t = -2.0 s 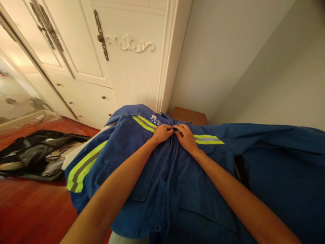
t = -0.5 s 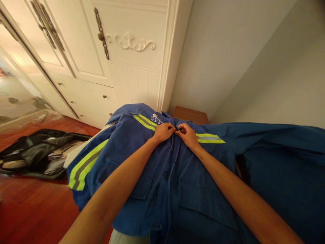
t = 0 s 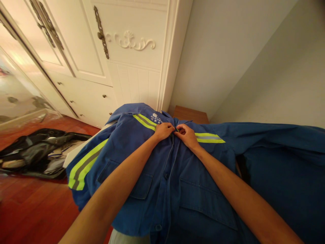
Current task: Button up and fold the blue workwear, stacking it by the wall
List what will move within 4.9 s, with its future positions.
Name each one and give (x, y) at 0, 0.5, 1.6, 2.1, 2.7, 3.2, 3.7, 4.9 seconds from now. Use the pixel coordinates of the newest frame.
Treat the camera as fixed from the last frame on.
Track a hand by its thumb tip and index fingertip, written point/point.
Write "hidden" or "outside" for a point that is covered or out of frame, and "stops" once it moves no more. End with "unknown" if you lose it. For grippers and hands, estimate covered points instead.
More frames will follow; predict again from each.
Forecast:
blue work jacket with reflective chest stripe: (168, 168) (168, 168) (168, 167) (167, 166) (167, 168) (166, 187) (165, 195) (168, 186)
left hand: (173, 127)/(174, 130) (171, 128)/(174, 125) (175, 131)/(172, 127) (172, 130)/(172, 122) (173, 140)/(171, 134) outside outside (138, 231)/(142, 217)
right hand: (174, 132)/(176, 129) (176, 129)/(176, 129) (178, 130)/(174, 127) (176, 131)/(172, 126) (177, 136)/(177, 128) (174, 164)/(164, 156) (167, 176)/(163, 179) (180, 180)/(174, 163)

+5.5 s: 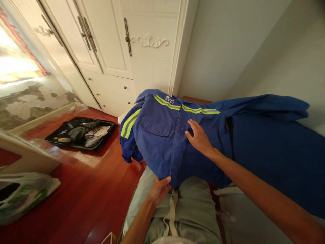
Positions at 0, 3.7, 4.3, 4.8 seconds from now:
blue work jacket with reflective chest stripe: (178, 138) (187, 130) (183, 135) (180, 135)
left hand: (171, 177)/(170, 167) (202, 121)/(206, 112) (190, 136)/(195, 137) (172, 137)/(177, 140)

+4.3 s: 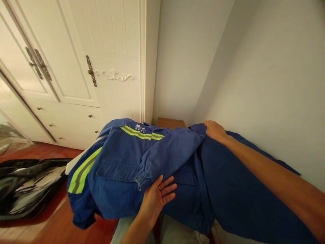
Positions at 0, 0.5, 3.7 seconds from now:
blue work jacket with reflective chest stripe: (156, 173) (154, 173) (148, 171)
left hand: (163, 176)/(168, 176) (141, 184)/(149, 185) (119, 142)/(124, 129)
right hand: (206, 128)/(200, 125) (175, 141)/(177, 135) (179, 144)/(167, 154)

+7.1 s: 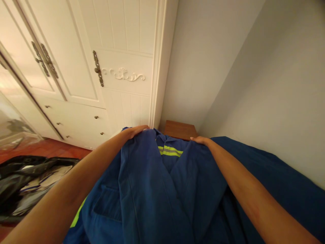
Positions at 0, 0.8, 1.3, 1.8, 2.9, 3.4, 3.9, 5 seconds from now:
blue work jacket with reflective chest stripe: (168, 193) (171, 196) (172, 192) (169, 195) (169, 214) (168, 228) (174, 233) (175, 243)
left hand: (150, 131)/(147, 135) (138, 135)/(139, 132) (137, 130)/(138, 127) (158, 148)/(156, 139) (148, 196)/(148, 183) outside outside outside

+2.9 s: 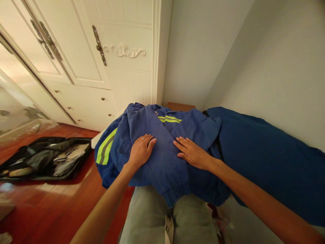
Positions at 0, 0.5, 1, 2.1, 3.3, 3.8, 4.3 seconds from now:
blue work jacket with reflective chest stripe: (170, 150) (169, 155) (173, 157) (174, 157) (172, 153) (173, 165) (177, 167)
left hand: (154, 140)/(154, 137) (151, 188)/(150, 182) (167, 190)/(166, 188) (165, 192)/(160, 179) (129, 182)/(130, 177) (99, 202)/(112, 194) (116, 179)/(112, 173)
right hand: (177, 156)/(172, 143) (181, 195)/(176, 186) (189, 189)/(184, 179) (189, 179)/(185, 176) (216, 196)/(210, 187) (232, 233)/(227, 215) (274, 225)/(235, 194)

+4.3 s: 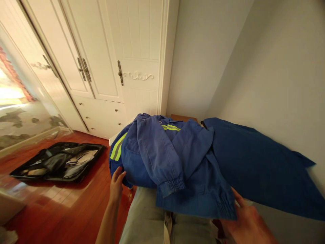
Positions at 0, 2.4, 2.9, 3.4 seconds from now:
right hand: (247, 201)/(225, 187) (230, 240)/(216, 217) (194, 214)/(200, 201) (209, 218)/(206, 206)

